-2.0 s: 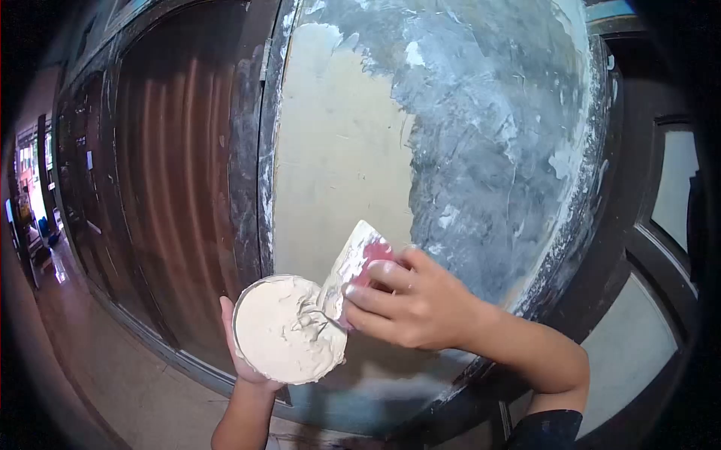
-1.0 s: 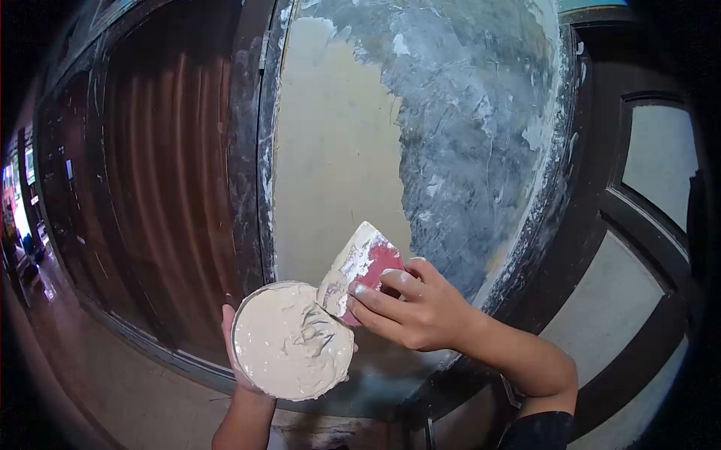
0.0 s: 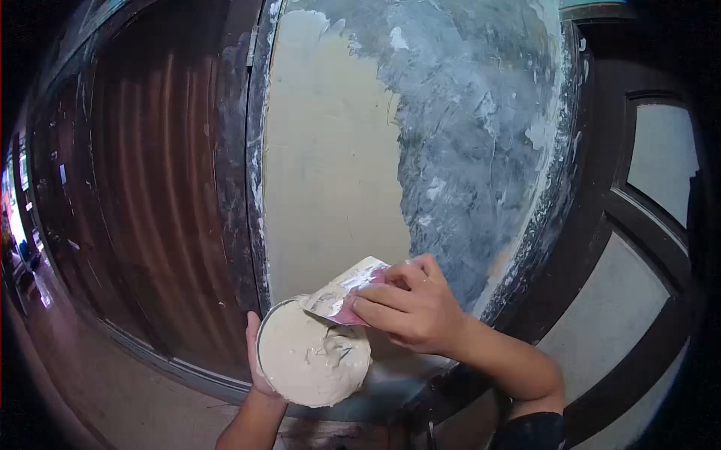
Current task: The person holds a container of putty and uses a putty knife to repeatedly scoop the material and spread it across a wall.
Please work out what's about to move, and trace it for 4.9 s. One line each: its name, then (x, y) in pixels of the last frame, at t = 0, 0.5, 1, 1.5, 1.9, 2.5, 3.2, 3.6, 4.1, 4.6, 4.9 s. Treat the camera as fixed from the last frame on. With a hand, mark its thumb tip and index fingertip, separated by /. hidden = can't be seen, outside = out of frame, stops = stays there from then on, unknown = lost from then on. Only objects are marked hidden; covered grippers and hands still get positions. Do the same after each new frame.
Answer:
round container of cream putty: (313, 350) (304, 331) (288, 308) (295, 301) (291, 300) (287, 304) (283, 308) (276, 308) (272, 312) stops
red putty knife: (349, 291) (434, 130) (422, 97) (424, 93) (418, 97) (416, 100) (411, 94) (413, 76) (408, 98) (409, 82) (397, 110)
left hand: (245, 311)/(313, 300) (245, 299)/(307, 288) (225, 285)/(282, 265) (231, 279)/(293, 259) (228, 277)/(285, 257) (221, 286)/(278, 260) (216, 293)/(275, 266) (208, 294)/(268, 265) (206, 299)/(263, 270) (207, 296)/(268, 268) (204, 302)/(264, 272)
right hand: (376, 318)/(355, 303) (426, 122)/(448, 104) (406, 85)/(430, 72) (408, 80)/(430, 70) (399, 91)/(423, 74) (399, 92)/(421, 74) (396, 85)/(420, 67) (398, 62)/(426, 53) (388, 86)/(414, 72) (392, 68)/(421, 58) (378, 108)/(404, 88)

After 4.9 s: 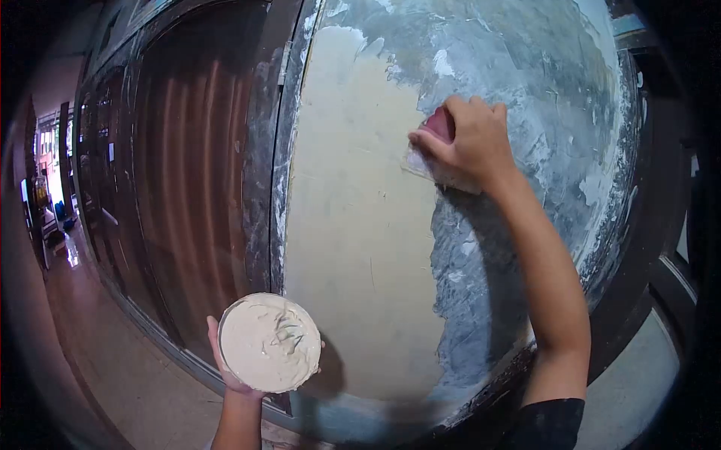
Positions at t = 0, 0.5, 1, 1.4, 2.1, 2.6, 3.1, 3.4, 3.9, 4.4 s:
round container of cream putty: (269, 343) (271, 344) (269, 342) (271, 341) (271, 350) (297, 376) (278, 397) (285, 385) stops
red putty knife: (436, 147) (455, 103) (433, 150) (433, 159) (454, 149) (351, 325) (343, 352) (333, 363) (335, 374) (331, 375)
left hand: (205, 318)/(271, 301) (206, 317)/(270, 298) (209, 314)/(276, 302) (211, 313)/(274, 299) (209, 323)/(270, 307) (232, 336)/(318, 332) (228, 363)/(285, 362) (246, 353)/(299, 360) (247, 343)/(304, 356) (246, 343)/(302, 360)
right hand: (415, 144)/(447, 122) (433, 82)/(468, 80) (411, 129)/(445, 112) (414, 137)/(450, 118) (435, 132)/(472, 120) (329, 297)/(341, 296) (351, 342)/(356, 336) (350, 369)/(343, 361) (352, 392)/(332, 382) (343, 397)/(326, 387)

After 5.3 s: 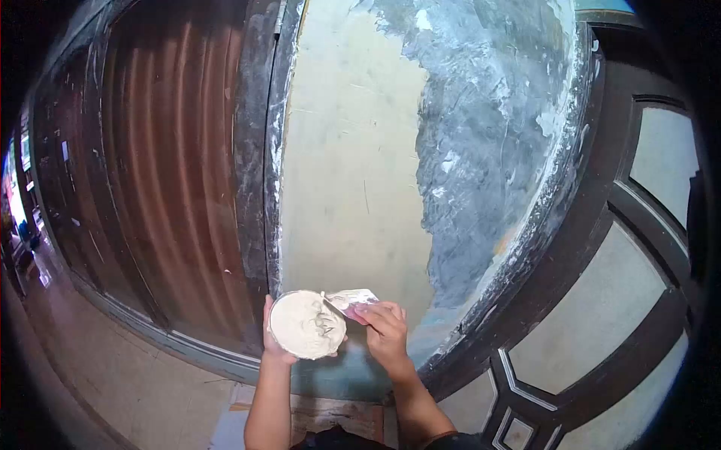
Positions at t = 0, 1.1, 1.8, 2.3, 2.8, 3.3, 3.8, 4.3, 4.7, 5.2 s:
round container of cream putty: (308, 325) (339, 345) (348, 359) (329, 356) (326, 358) (326, 355) (328, 353) (343, 320) (350, 312) (353, 317)
red putty knife: (351, 304) (442, 217) (438, 224) (436, 191) (451, 185) (445, 217) (440, 229) (414, 259) (421, 274) (421, 272)
left hand: (265, 295)/(318, 295) (293, 330)/(335, 317) (301, 350)/(344, 329) (278, 348)/(321, 325) (277, 345)/(323, 329) (277, 339)/(325, 325) (278, 337)/(330, 322) (287, 300)/(345, 284) (286, 287)/(347, 269) (292, 289)/(356, 274)
right hand: (366, 321)/(357, 311) (440, 215)/(453, 201) (436, 218)/(446, 204) (434, 188)/(448, 175) (447, 181)/(463, 171) (441, 215)/(454, 197) (437, 226)/(449, 208) (430, 283)/(416, 277) (435, 316)/(422, 305) (437, 311)/(419, 306)

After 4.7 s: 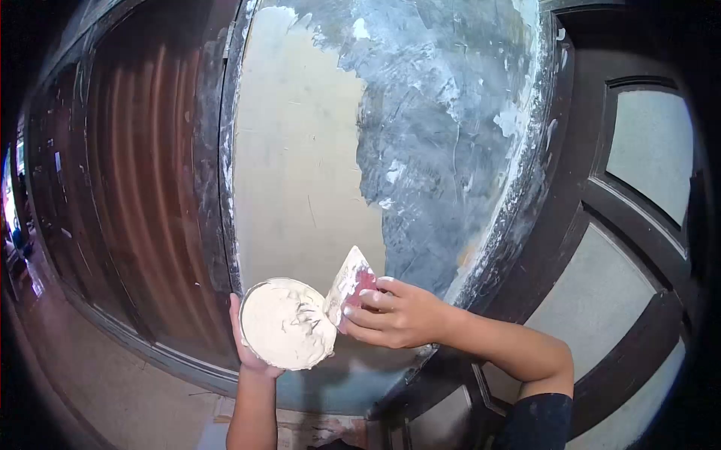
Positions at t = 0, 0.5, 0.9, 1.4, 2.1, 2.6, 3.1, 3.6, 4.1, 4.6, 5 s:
round container of cream putty: (287, 324) (290, 329) (294, 331) (303, 335) (291, 330) (281, 323) (281, 321) (280, 324) (273, 331) (267, 333) (268, 334)
red putty knife: (351, 288) (353, 285) (357, 285) (366, 281) (392, 181) (385, 167) (381, 178) (379, 158) (377, 169) (379, 150) (385, 157)
left hand: (228, 297)/(284, 282) (232, 299)/(292, 286) (237, 300)/(294, 287) (247, 302)/(306, 292) (234, 301)/(291, 289) (223, 298)/(278, 282) (226, 296)/(281, 283) (224, 300)/(274, 285) (216, 307)/(266, 292) (212, 311)/(263, 295) (213, 311)/(261, 295)
right hand: (369, 331)/(352, 320) (372, 326)/(350, 320) (373, 323)/(354, 317) (378, 314)/(367, 305) (385, 175)/(401, 153) (376, 162)/(392, 146) (374, 171)/(388, 152) (372, 153)/(390, 139) (368, 163)/(385, 146) (368, 149)/(387, 135) (375, 154)/(396, 141)

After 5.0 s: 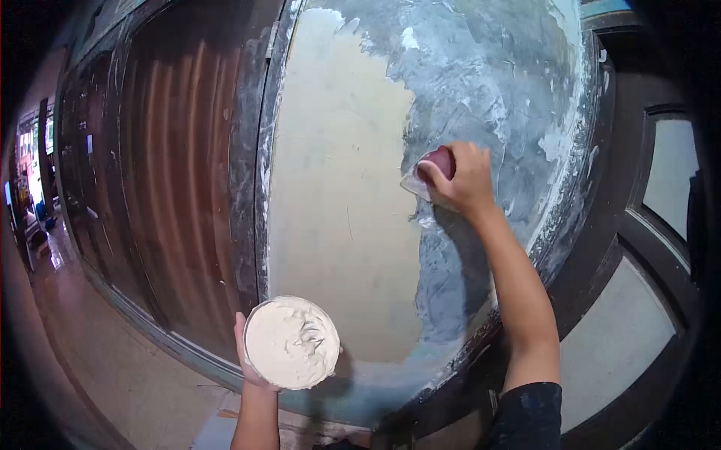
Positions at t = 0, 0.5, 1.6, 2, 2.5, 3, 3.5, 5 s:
round container of cream putty: (291, 343) (290, 344) (344, 370) (335, 377) (321, 349) (323, 351) (322, 351) (349, 349)
red putty knife: (429, 174) (432, 205) (385, 305) (400, 281) (388, 294) (390, 292) (386, 292) (453, 193)
left hand: (236, 314)/(289, 304) (236, 315)/(296, 307) (280, 327)/(335, 321) (266, 334)/(327, 325) (265, 312)/(330, 307) (266, 312)/(332, 307) (267, 313)/(327, 306) (295, 311)/(347, 306)
right hand: (420, 170)/(442, 159) (423, 198)/(443, 182) (363, 290)/(373, 280) (402, 272)/(410, 262) (399, 336)/(381, 327) (399, 338)/(385, 325) (393, 330)/(376, 322) (457, 185)/(467, 167)

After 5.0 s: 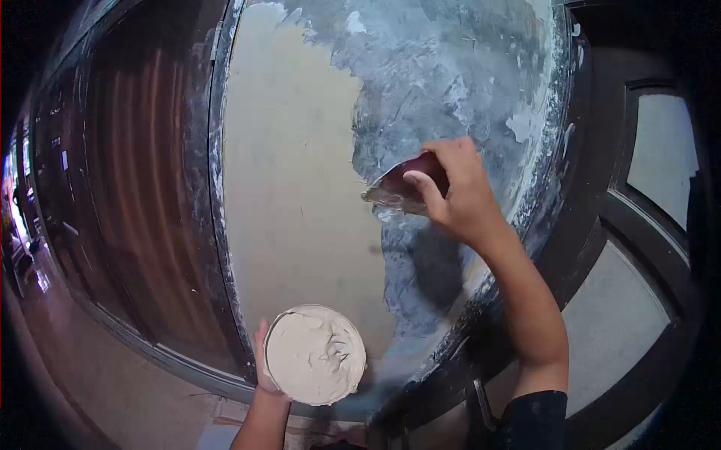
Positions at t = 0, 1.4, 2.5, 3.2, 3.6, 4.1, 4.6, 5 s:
round container of cream putty: (314, 354) (292, 332) (268, 337) (259, 339) (260, 341) (277, 336) (278, 364) (244, 354)
red putty knife: (406, 186) (378, 153) (375, 139) (377, 154) (369, 166) (344, 280) (324, 310) (302, 310)
left hand: (257, 319)/(307, 311) (236, 309)/(281, 292) (206, 316)/(255, 294) (190, 320)/(237, 294) (194, 318)/(246, 296) (208, 317)/(253, 293) (220, 343)/(260, 325) (201, 322)/(255, 322)
right hand: (410, 176)/(420, 155) (365, 154)/(382, 128) (364, 133)/(390, 116) (365, 152)/(390, 132) (355, 165)/(379, 143) (311, 266)/(320, 248) (304, 294)/(316, 285) (322, 317)/(308, 311)

